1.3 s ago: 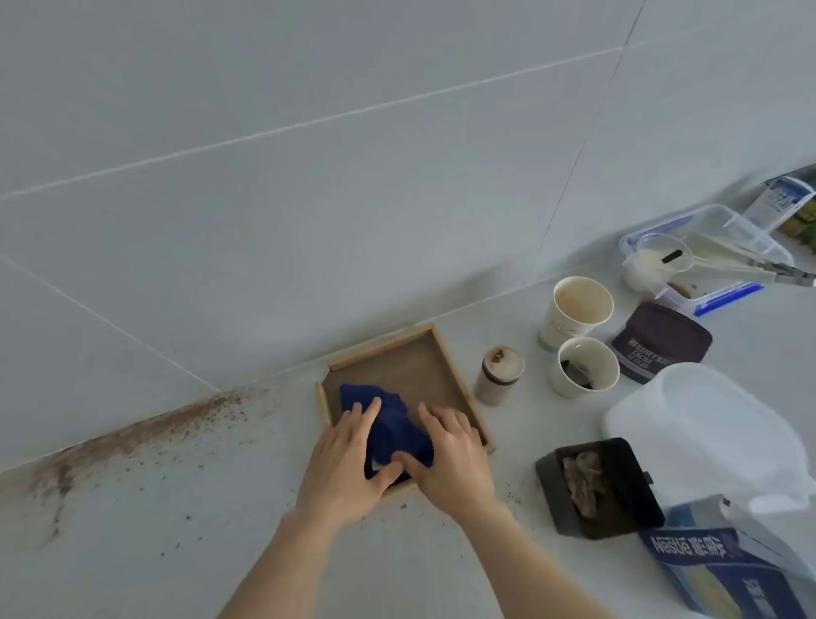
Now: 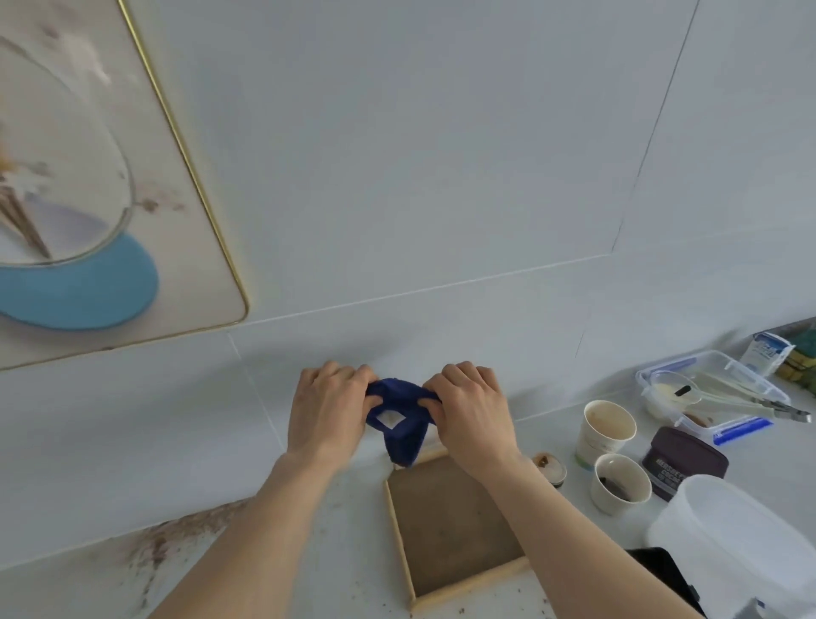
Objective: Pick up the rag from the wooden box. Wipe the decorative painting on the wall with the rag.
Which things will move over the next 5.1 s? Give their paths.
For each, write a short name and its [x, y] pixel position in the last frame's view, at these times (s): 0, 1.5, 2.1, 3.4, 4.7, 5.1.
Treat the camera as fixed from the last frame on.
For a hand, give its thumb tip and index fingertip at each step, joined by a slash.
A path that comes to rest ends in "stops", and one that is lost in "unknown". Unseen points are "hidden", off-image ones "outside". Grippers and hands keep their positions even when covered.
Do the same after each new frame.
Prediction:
dark blue rag: [402, 415] [108, 280] [141, 252] [191, 229] [126, 134] [123, 93]
left hand: [377, 386]/[372, 382] [12, 276]/[31, 206] [35, 169]/[25, 105] [64, 174]/[17, 99] [101, 164]/outside [102, 165]/outside
right hand: [431, 398]/[435, 401] [135, 238]/[124, 204] [147, 204]/[135, 187] [208, 186]/[167, 158] [132, 84]/[50, 36] [121, 26]/outside

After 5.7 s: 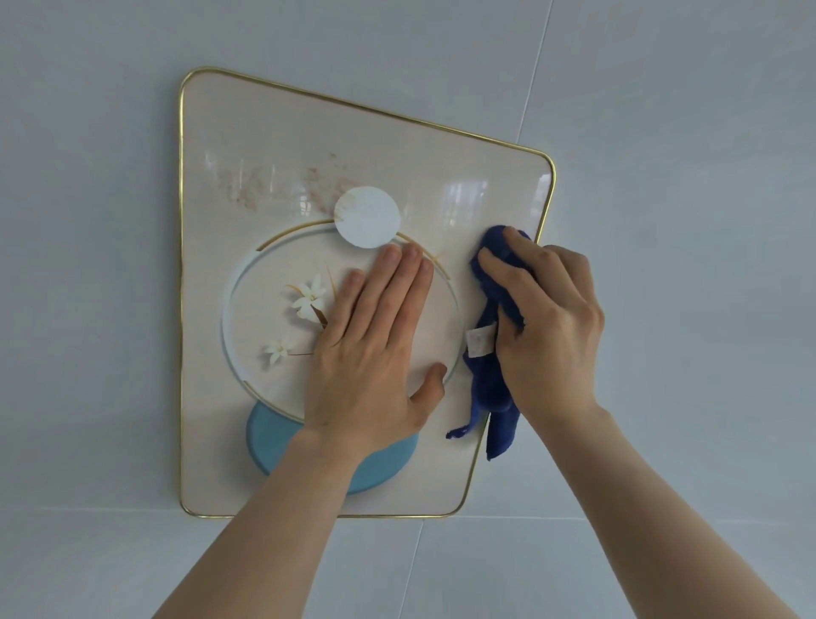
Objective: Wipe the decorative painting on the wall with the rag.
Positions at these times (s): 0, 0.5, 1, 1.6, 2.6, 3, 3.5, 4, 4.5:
dark blue rag: [493, 338] [495, 417] [370, 273] [346, 231] [401, 294] [233, 253] [202, 308] [194, 236] [186, 238]
left hand: [433, 354]/[412, 257] [437, 360]/[416, 256] [351, 358]/[301, 246] [345, 374]/[302, 266] [344, 376]/[298, 263] [290, 349]/[190, 217] stops
right hand: [525, 293]/[496, 256] [512, 377]/[473, 343] [419, 246]/[396, 192] [417, 173]/[378, 139] [460, 258]/[421, 207] [345, 226]/[285, 186] [314, 263]/[259, 250] [299, 181]/[265, 181] [275, 181]/[227, 171]

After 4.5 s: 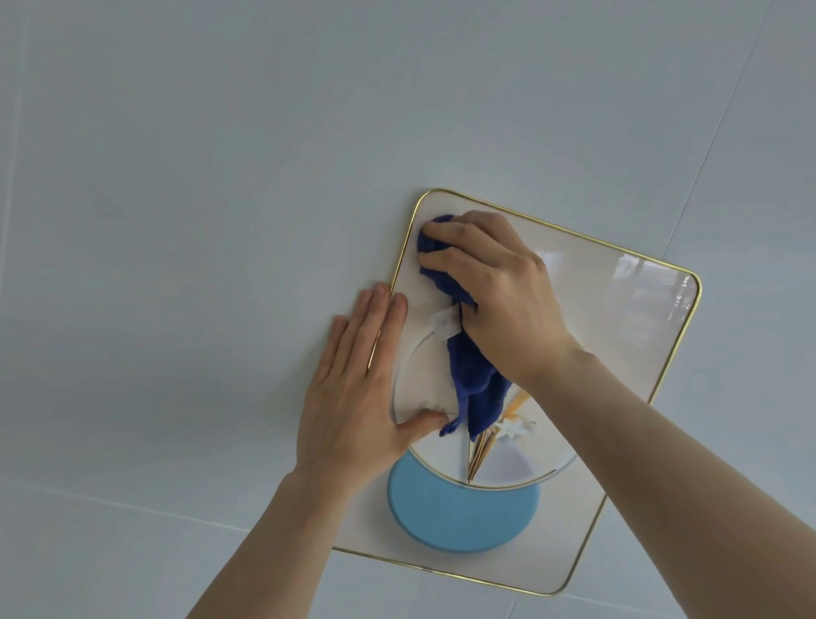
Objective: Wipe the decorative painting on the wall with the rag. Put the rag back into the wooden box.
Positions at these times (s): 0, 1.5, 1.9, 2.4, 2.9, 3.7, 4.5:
dark blue rag: [465, 332] outside outside outside outside outside hidden
left hand: [445, 409]/[391, 296] outside outside outside outside outside outside
right hand: [468, 272]/[433, 261] outside outside outside outside outside outside

